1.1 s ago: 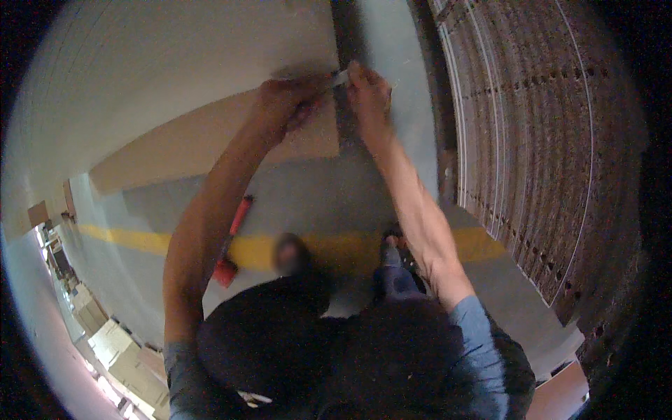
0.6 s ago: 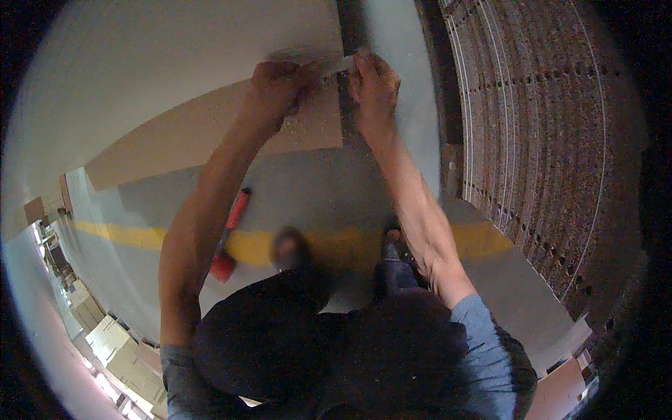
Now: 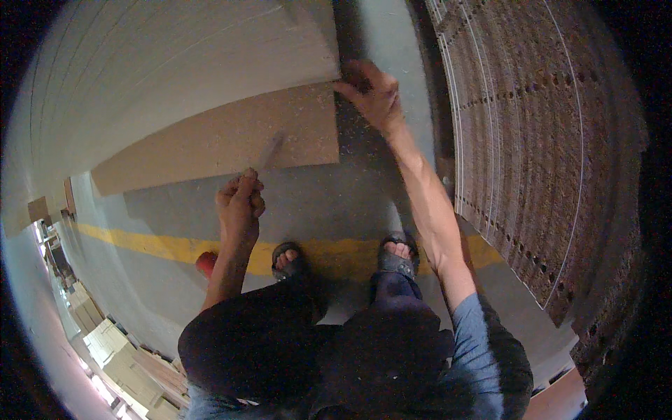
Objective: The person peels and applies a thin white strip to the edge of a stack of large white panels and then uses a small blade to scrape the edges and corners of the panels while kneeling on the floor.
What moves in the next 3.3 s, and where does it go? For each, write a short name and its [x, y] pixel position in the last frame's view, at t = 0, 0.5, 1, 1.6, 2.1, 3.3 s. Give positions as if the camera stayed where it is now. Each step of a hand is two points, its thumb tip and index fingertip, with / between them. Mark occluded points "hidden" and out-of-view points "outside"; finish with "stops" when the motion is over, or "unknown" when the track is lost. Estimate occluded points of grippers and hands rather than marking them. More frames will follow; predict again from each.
thin metal scraper blade: [269, 153] [267, 144] [278, 144] [281, 141] [282, 141] [297, 144]
left hand: [250, 170]/[258, 179] [253, 165]/[260, 173] [262, 161]/[269, 173] [263, 163]/[269, 174] [265, 162]/[268, 174] [278, 164]/[280, 175]
right hand: [339, 85]/[349, 69] [340, 70]/[351, 41] [350, 63]/[364, 29] [341, 74]/[357, 41] [321, 40]/[333, 3] [275, 34]/outside

